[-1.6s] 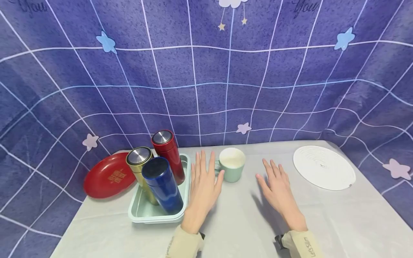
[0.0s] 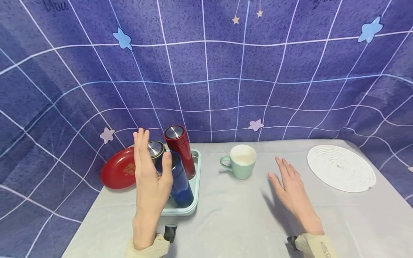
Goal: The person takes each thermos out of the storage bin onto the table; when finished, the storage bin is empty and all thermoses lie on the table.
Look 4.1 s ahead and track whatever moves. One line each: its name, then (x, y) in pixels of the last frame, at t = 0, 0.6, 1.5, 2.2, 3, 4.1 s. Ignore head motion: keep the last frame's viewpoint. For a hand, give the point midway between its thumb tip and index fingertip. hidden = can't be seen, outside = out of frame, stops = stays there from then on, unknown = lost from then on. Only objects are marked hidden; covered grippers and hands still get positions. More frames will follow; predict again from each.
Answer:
left hand: (155, 142) (133, 150) (126, 167) (137, 188) (144, 197) (142, 197)
right hand: (269, 166) (271, 165) (273, 165) (273, 165) (267, 165) (235, 168)

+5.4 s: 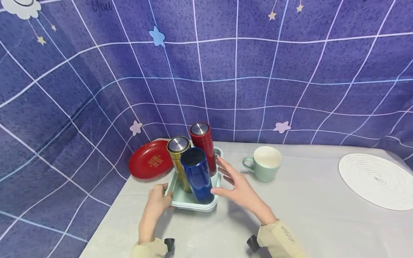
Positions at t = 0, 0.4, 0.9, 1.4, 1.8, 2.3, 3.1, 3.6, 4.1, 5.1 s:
blue thermos: (198, 176) (198, 176) (197, 176) (202, 174) (210, 168) (228, 165) (271, 169) (297, 173) (315, 177) (315, 177)
right hand: (210, 173) (199, 173) (193, 175) (197, 172) (203, 170) (222, 167) (265, 171) (291, 173) (310, 174) (310, 174)

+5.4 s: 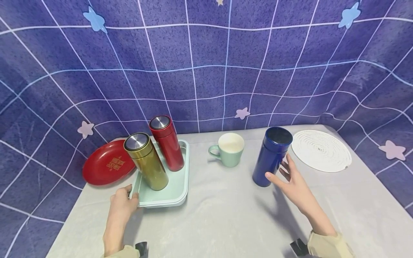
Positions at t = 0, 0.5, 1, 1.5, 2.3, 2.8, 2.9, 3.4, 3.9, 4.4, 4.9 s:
right hand: (274, 163) (273, 178) (246, 181) (220, 172) (189, 166) (175, 164) (170, 163) (155, 162) (145, 161) (140, 158) (140, 159)

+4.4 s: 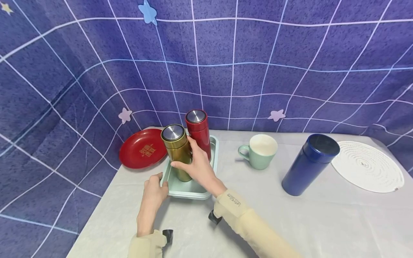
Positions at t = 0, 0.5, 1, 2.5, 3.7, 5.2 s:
gold thermos: (178, 153) (179, 154) (181, 150) (246, 150) (269, 166) (271, 167)
right hand: (174, 149) (175, 150) (177, 148) (242, 151) (264, 164) (278, 178)

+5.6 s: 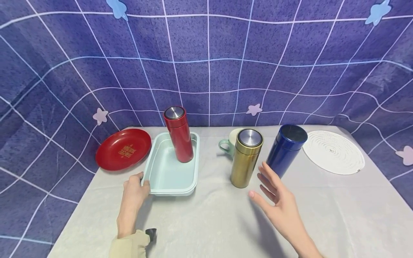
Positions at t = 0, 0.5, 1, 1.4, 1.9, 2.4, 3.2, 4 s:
right hand: (252, 177) (237, 176) (219, 165) (209, 154) (198, 143) (187, 132) (172, 127) (177, 129)

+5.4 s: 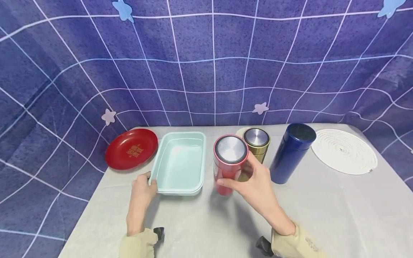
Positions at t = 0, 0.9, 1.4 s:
red thermos: (228, 167) (223, 174) (223, 173)

